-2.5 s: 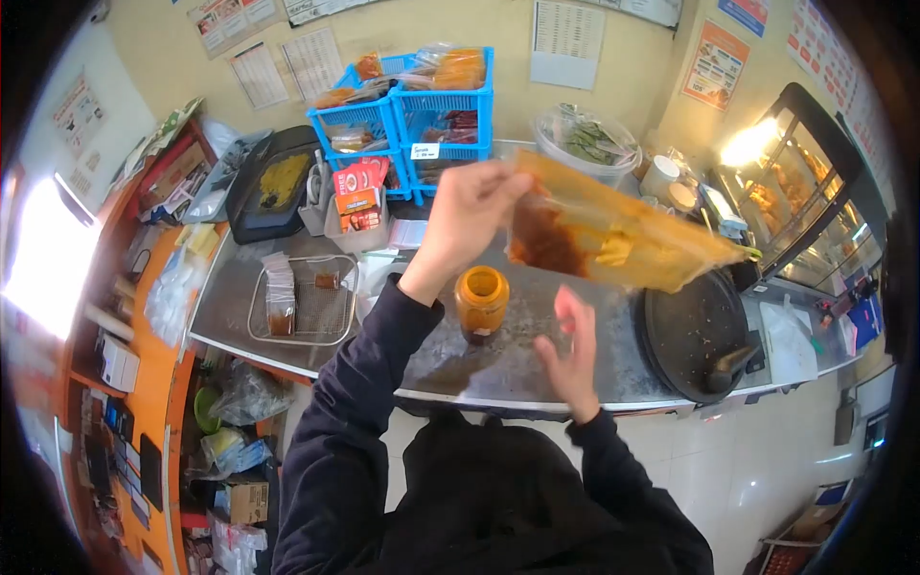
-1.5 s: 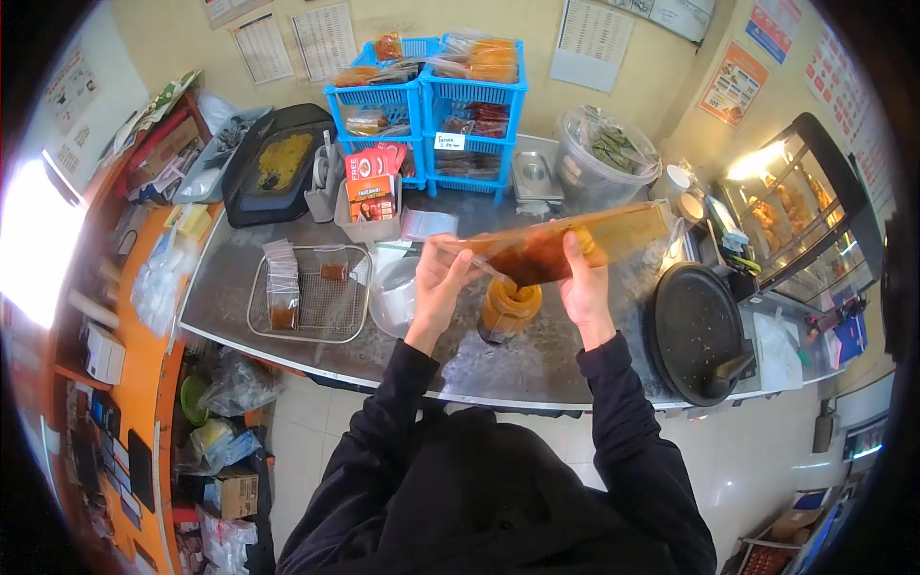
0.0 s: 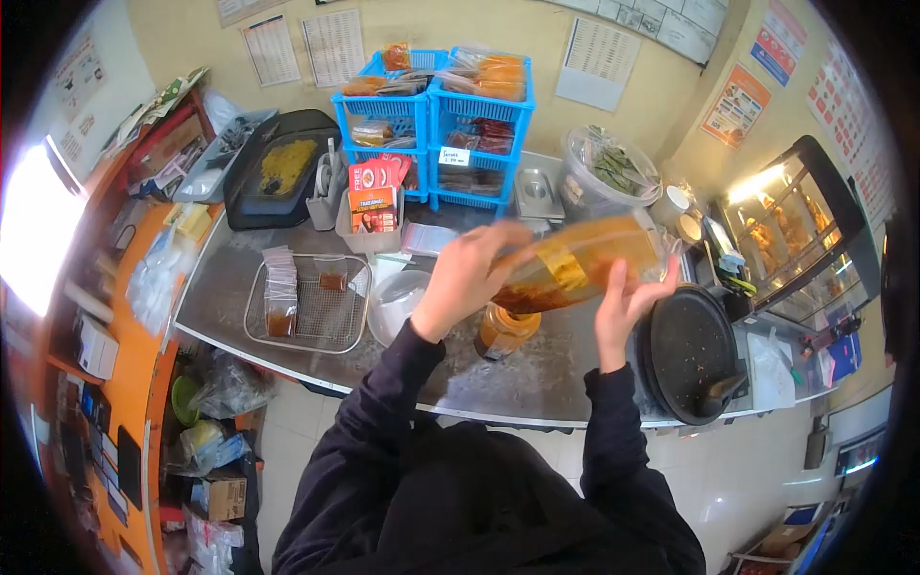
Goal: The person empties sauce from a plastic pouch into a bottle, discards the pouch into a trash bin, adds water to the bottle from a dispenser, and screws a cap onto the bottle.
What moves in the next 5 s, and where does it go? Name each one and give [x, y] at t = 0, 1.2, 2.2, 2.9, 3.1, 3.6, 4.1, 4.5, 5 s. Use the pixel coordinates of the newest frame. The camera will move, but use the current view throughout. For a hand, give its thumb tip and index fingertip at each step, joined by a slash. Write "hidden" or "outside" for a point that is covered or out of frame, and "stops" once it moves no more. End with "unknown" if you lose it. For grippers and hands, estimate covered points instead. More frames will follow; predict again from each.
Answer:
clear plastic sauce pouch: [572, 264] [520, 280] [514, 296] [522, 293] [515, 301] [520, 295] [532, 298] [518, 299] [510, 298]
left hand: [524, 260]/[515, 232] [513, 237]/[487, 244] [556, 266]/[528, 264] [556, 256]/[525, 259] [554, 278]/[527, 266] [546, 284]/[534, 273] [551, 291]/[535, 281] [549, 288]/[532, 268] [548, 267]/[518, 262]
right hand: [618, 263]/[663, 252] [566, 287]/[571, 275] [539, 291]/[535, 290] [551, 305]/[542, 305] [553, 300]/[544, 301] [546, 287]/[547, 282] [536, 305]/[537, 291] [518, 293]/[523, 279] [516, 288]/[520, 278]

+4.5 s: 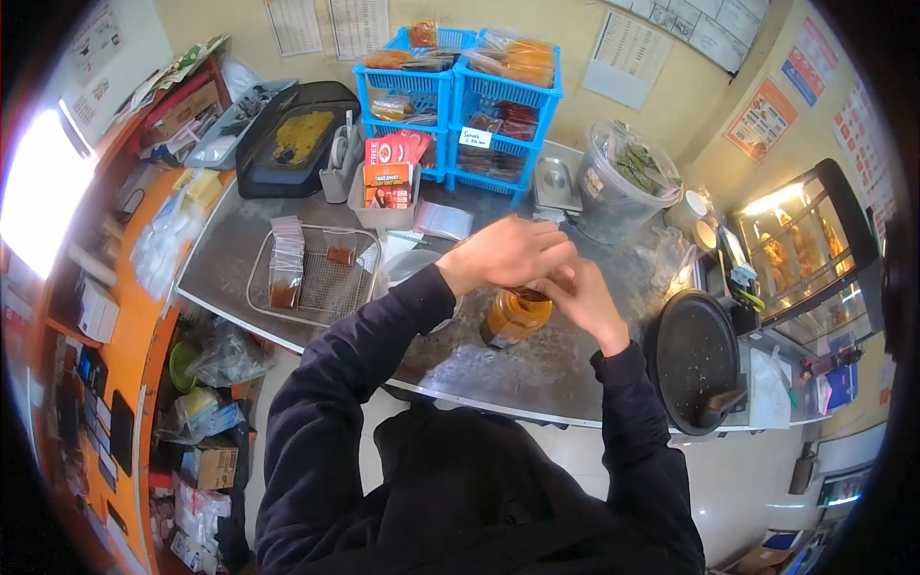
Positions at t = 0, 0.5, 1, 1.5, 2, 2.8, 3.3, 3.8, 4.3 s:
clear plastic sauce pouch: [532, 289] [523, 286] [536, 267] [542, 273] [544, 252] [558, 263] [558, 259] [547, 263] [536, 254]
left hand: [564, 280]/[549, 258] [565, 258]/[535, 251] [562, 243]/[536, 226] [566, 258]/[538, 247] [551, 249]/[527, 225] [558, 251]/[533, 249] [557, 242]/[531, 241] [541, 235]/[519, 243] [521, 220]/[502, 231]
right hand: [533, 283]/[538, 269] [530, 277]/[535, 267] [536, 292]/[544, 276] [523, 275]/[532, 261] [527, 284]/[534, 270] [523, 283]/[538, 271] [529, 287]/[537, 274] [534, 290]/[551, 280] [555, 291]/[558, 277]

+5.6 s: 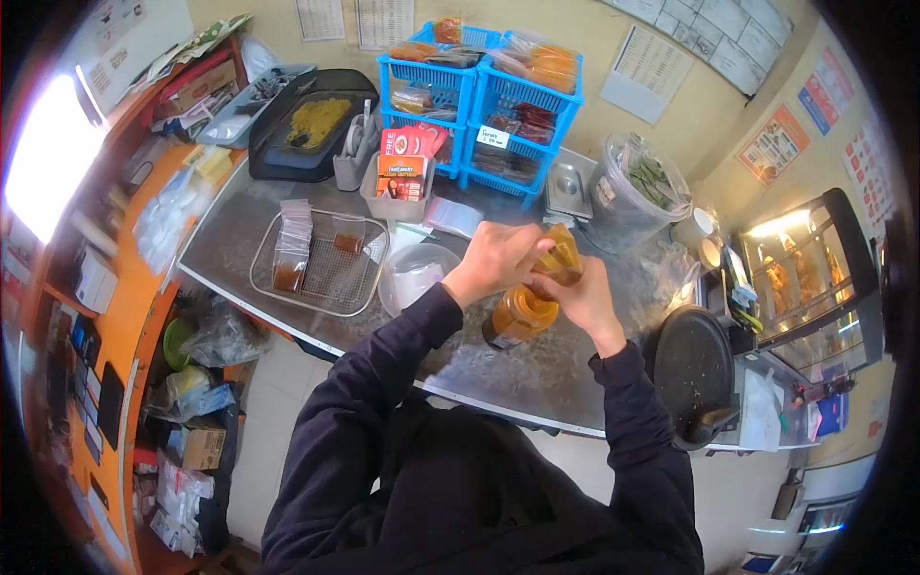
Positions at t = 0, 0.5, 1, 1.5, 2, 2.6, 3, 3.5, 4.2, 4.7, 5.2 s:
clear plastic sauce pouch: [558, 256] [571, 257] [577, 264] [575, 265] [571, 261] [567, 265] [563, 275] [548, 259] [633, 359] hidden hidden
orange translucent bottle: [519, 316] [519, 316] [519, 316] [519, 316] [519, 316] [519, 316] [519, 316] [519, 316] [551, 315] hidden hidden
left hand: [552, 243]/[527, 248] [574, 248]/[542, 252] [584, 252]/[548, 252] [578, 257]/[540, 258] [568, 247]/[534, 249] [558, 257]/[530, 261] [554, 265]/[529, 268] [489, 316]/[470, 242] [554, 343]/[568, 295] unknown
right hand: [528, 281]/[538, 264] [528, 286]/[548, 275] [532, 292]/[545, 278] [538, 291]/[549, 278] [556, 292]/[563, 273] [549, 287]/[547, 263] [551, 290]/[549, 264] [557, 294]/[558, 274] [624, 371]/[613, 343] outside unknown

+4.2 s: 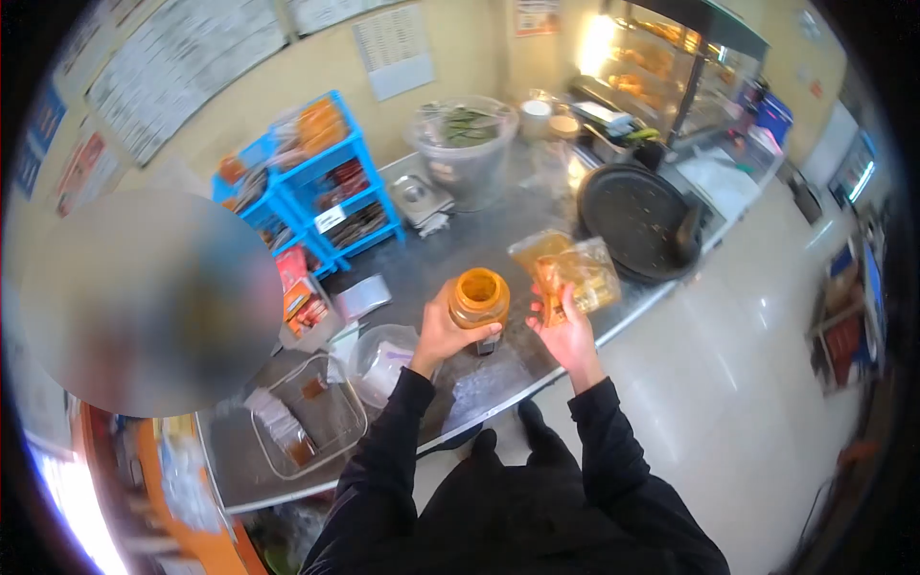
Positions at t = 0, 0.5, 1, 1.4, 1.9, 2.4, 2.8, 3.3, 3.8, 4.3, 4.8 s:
clear plastic sauce pouch: [569, 273] [818, 492] hidden hidden hidden hidden hidden hidden outside stops
orange translucent bottle: [480, 308] [849, 436] hidden hidden hidden hidden hidden hidden hidden hidden hidden
left hand: [501, 324]/[478, 281] [853, 453]/[870, 394] unknown
right hand: [572, 288]/[546, 276] [803, 503]/[820, 463] unknown

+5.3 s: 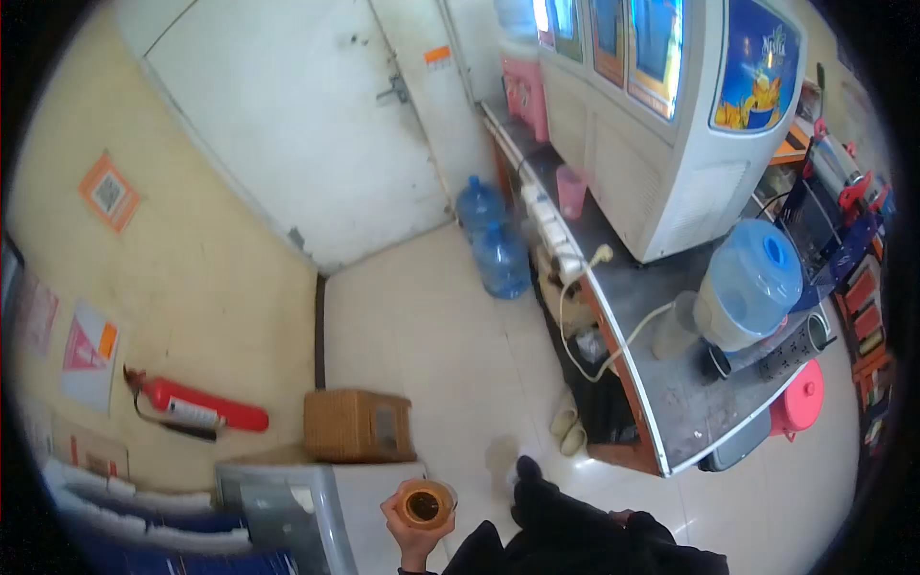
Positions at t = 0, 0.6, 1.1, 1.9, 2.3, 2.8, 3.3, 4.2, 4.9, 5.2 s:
orange translucent bottle: [427, 505] [372, 210] [412, 142] [513, 115] stops
left hand: [458, 512]/[407, 494] [380, 222]/[367, 193] [386, 138]/[395, 107] [467, 125]/[475, 122] [487, 135]/[497, 118] [500, 139]/[507, 114] stops
right hand: [603, 510]/[609, 520] [375, 247]/[385, 185] [393, 154]/[425, 132] [498, 115]/[526, 115] [501, 112]/[527, 113] [500, 111]/[527, 113] [507, 113]/[529, 114] stops

